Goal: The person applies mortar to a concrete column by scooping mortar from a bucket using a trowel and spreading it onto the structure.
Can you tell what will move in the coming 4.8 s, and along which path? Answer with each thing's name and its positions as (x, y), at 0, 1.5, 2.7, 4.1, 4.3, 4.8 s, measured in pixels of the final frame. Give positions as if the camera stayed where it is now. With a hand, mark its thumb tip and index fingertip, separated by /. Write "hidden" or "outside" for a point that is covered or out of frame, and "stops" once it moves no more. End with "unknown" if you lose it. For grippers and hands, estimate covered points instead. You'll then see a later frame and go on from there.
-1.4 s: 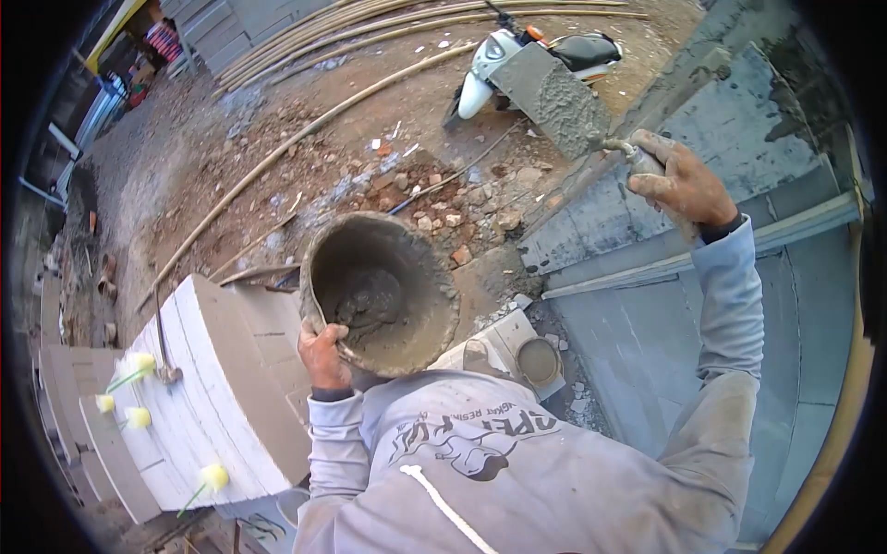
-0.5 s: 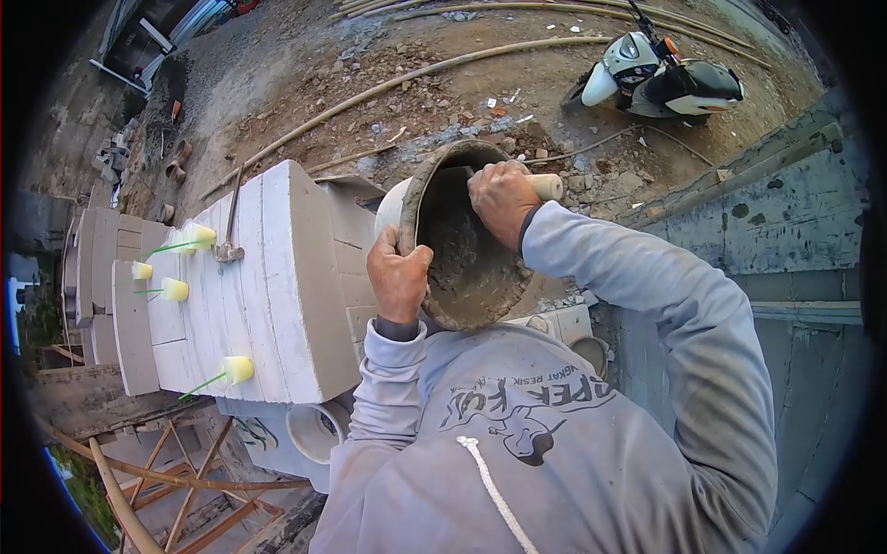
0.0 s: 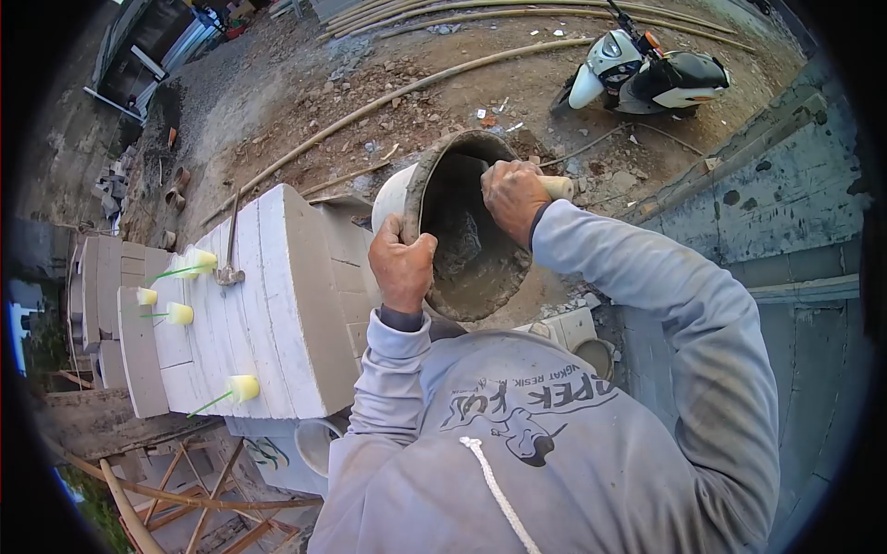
steel trowel with wooden handle: (474, 175) (762, 126) (489, 203) (460, 203) (501, 174) hidden
white mortar-stained bucket: (457, 226) (522, 212) (501, 197) (466, 169) (474, 180) (488, 221)
left hand: (424, 237)/(413, 240) (464, 223)/(453, 209) (473, 211)/(465, 207) (409, 208)/(392, 199) (417, 204)/(403, 196) (429, 236)/(419, 221)
right hand: (503, 201)/(502, 189) (806, 204)/(803, 190) (511, 250)/(513, 241) (514, 250)/(516, 233) (562, 233)/(567, 211) unknown

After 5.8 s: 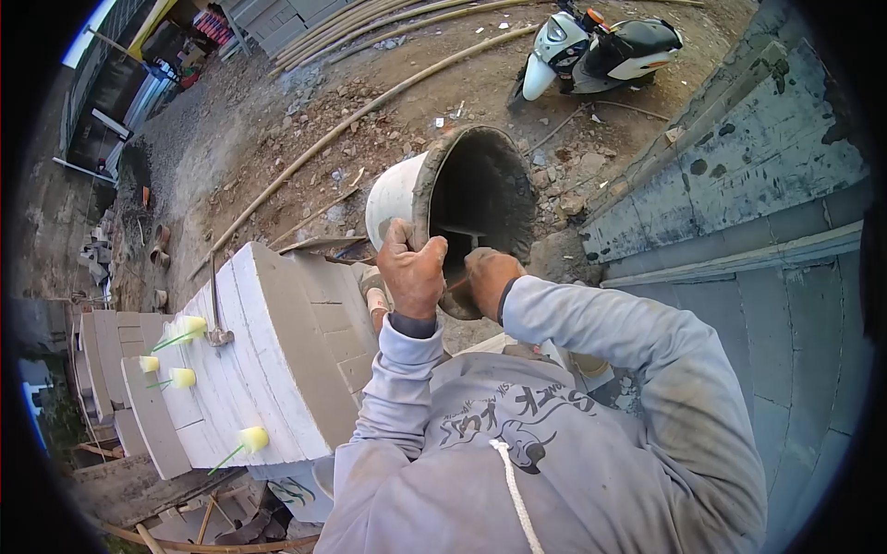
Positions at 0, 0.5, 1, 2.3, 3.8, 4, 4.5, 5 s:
steel trowel with wooden handle: (464, 233) (531, 198) (471, 272) hidden (678, 172) (587, 302) (619, 300) (620, 388)
white mortar-stained bucket: (452, 216) (453, 211) (440, 208) (432, 277) (440, 260) (460, 285) (437, 243) (451, 202)
left hand: (435, 240)/(421, 246) (432, 241)/(415, 257) (451, 264)/(433, 277) (380, 297)/(367, 289) (420, 290)/(416, 281) (451, 299)/(448, 294) (394, 266)/(391, 264) (323, 340)/(313, 339)
right hand: (480, 275)/(482, 269) (550, 232)/(553, 218) (466, 321)/(461, 310) unknown

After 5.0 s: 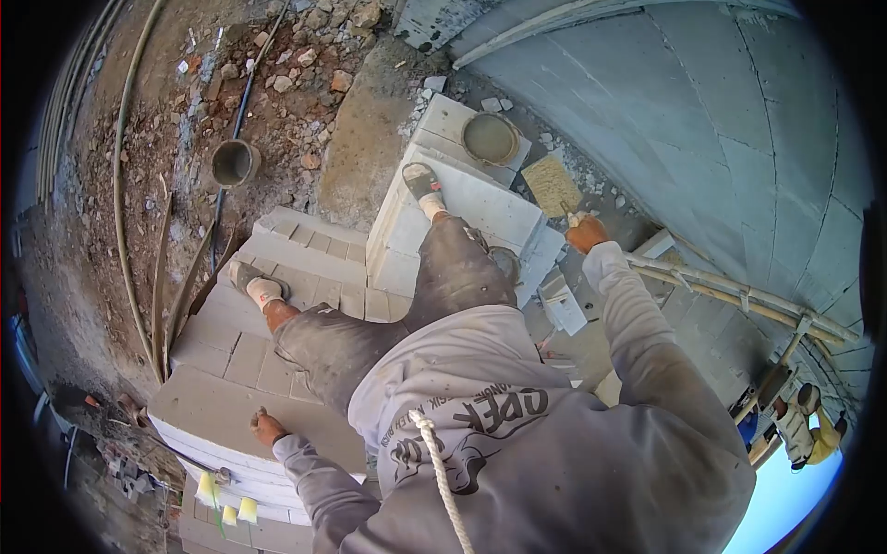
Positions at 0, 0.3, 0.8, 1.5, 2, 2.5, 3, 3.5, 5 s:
steel trowel with wooden handle: (557, 194) (547, 234) (507, 237) (503, 249) (486, 156) (154, 352) outside outside (248, 423)
white mortar-stained bucket: (502, 266) (502, 266) (502, 266) (500, 250) (506, 157) (325, 333) (262, 483) (253, 482) (253, 493)
left hand: (261, 402)/(256, 406) (328, 354)/(318, 346) (225, 298)/(217, 301) (279, 296)/(278, 299) (364, 298)/(347, 279) (330, 345)/(305, 339) (261, 522)/(278, 514) (287, 526)/(314, 519) (291, 533)/(318, 526)
right hand: (570, 232)/(574, 226) (547, 269)/(550, 269) (513, 265)/(517, 261) (510, 282)/(514, 278) (498, 207)/(503, 202) (361, 436)/(330, 390) outside/(228, 544) outside/(178, 552) (263, 395)/(245, 390)

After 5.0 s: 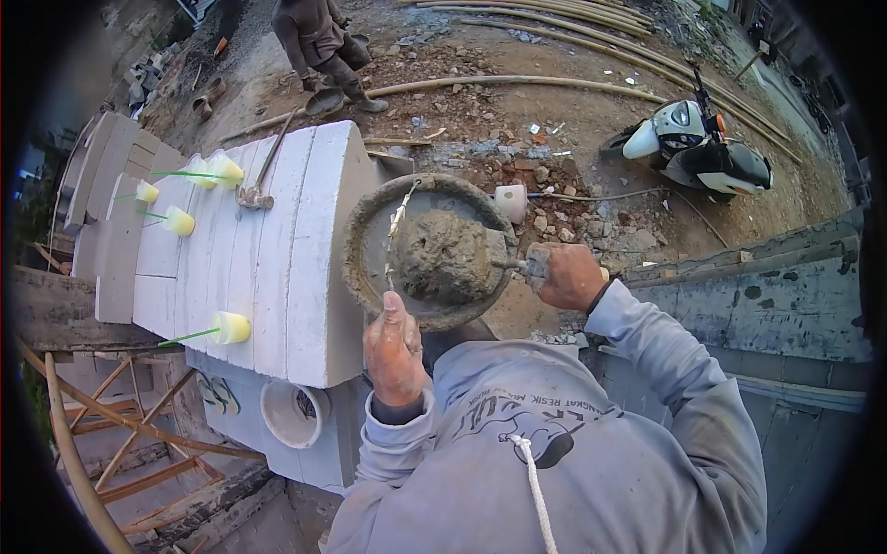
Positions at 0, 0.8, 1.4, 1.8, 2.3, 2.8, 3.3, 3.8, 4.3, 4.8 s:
steel trowel with wooden handle: (471, 258) hidden (817, 238) (480, 214) (427, 253) (425, 262) (431, 259) (433, 262) (447, 263) (434, 251)
white mortar-stained bucket: (428, 252) (475, 252) (456, 245) (406, 266) (394, 250) (418, 249) (427, 247) (444, 245) (458, 245) (445, 235)
left hand: (382, 296)/(399, 336) (403, 296)/(394, 306) (378, 265)/(389, 306) (385, 288)/(404, 334) (399, 287)/(417, 334) (383, 298)/(398, 338) (366, 292)/(384, 330) (363, 291)/(374, 324) (367, 278)/(377, 314) (363, 271)/(376, 308)

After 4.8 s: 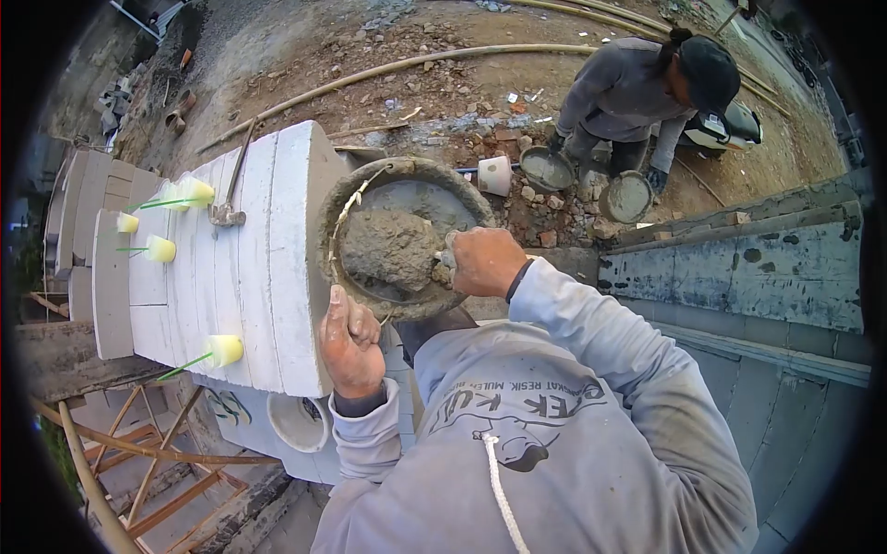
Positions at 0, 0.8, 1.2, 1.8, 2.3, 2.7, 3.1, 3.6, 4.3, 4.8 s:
steel trowel with wooden handle: (405, 252) (414, 249) (414, 248) (420, 232) (417, 226) (418, 218) (448, 219) (515, 173) (450, 243) (454, 223)
white mortar-stained bucket: (407, 240) (420, 235) (422, 230) (394, 226) (382, 235) (383, 236) (397, 232) (414, 229) (451, 226) (417, 223)
left hand: (326, 291)/(346, 327) (319, 282)/(336, 321) (314, 274)/(333, 313) (318, 275)/(337, 310) (324, 280)/(342, 314) (326, 277)/(343, 312) (326, 273)/(343, 309) (346, 258)/(360, 295) (349, 253)/(361, 292) (364, 256)/(374, 290)
right hand: (464, 269)/(466, 259) (453, 275)/(454, 268) (456, 272)/(456, 264) (483, 246)/(486, 237) (488, 238)/(494, 229) (483, 230)/(488, 222) (525, 236)/(531, 229) (587, 202)/(589, 196) (485, 274)/(487, 262) (523, 240)/(527, 232)

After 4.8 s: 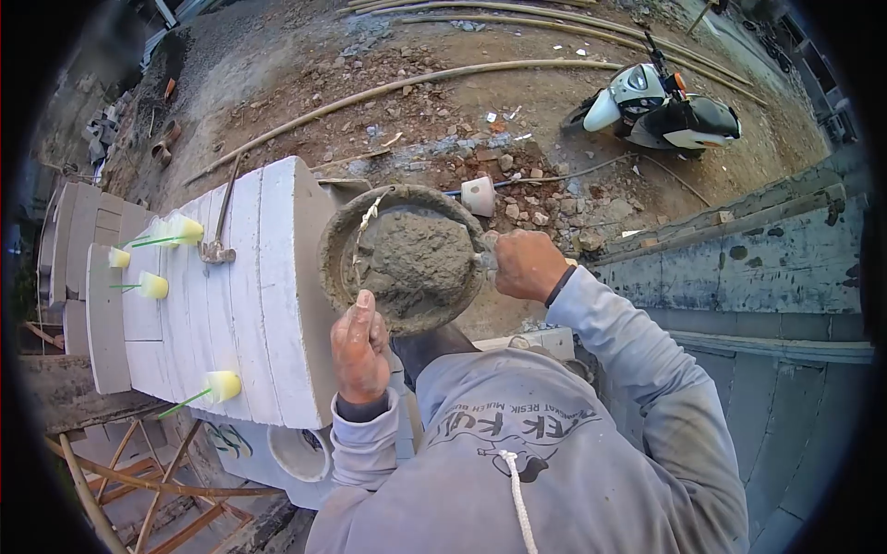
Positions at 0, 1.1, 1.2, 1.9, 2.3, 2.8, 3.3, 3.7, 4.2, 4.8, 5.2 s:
steel trowel with wooden handle: (438, 255) hidden (853, 205) (435, 292) (421, 286) (420, 277) (615, 211) hidden (819, 177) (433, 236) (425, 274)
white mortar-stained bucket: (402, 260) (427, 294) (420, 286) (386, 280) (397, 274) (381, 280) (406, 275) (436, 285) (436, 264) (415, 268) (398, 272)
left hand: (353, 295)/(365, 327) (340, 294)/(359, 329) (330, 296)/(349, 331) (369, 314)/(385, 351) (349, 312)/(367, 347) (335, 318)/(356, 355) (322, 311)/(343, 341) (385, 336)/(377, 330) (346, 283)/(360, 318) (384, 290)/(396, 331) (351, 302)/(367, 339)

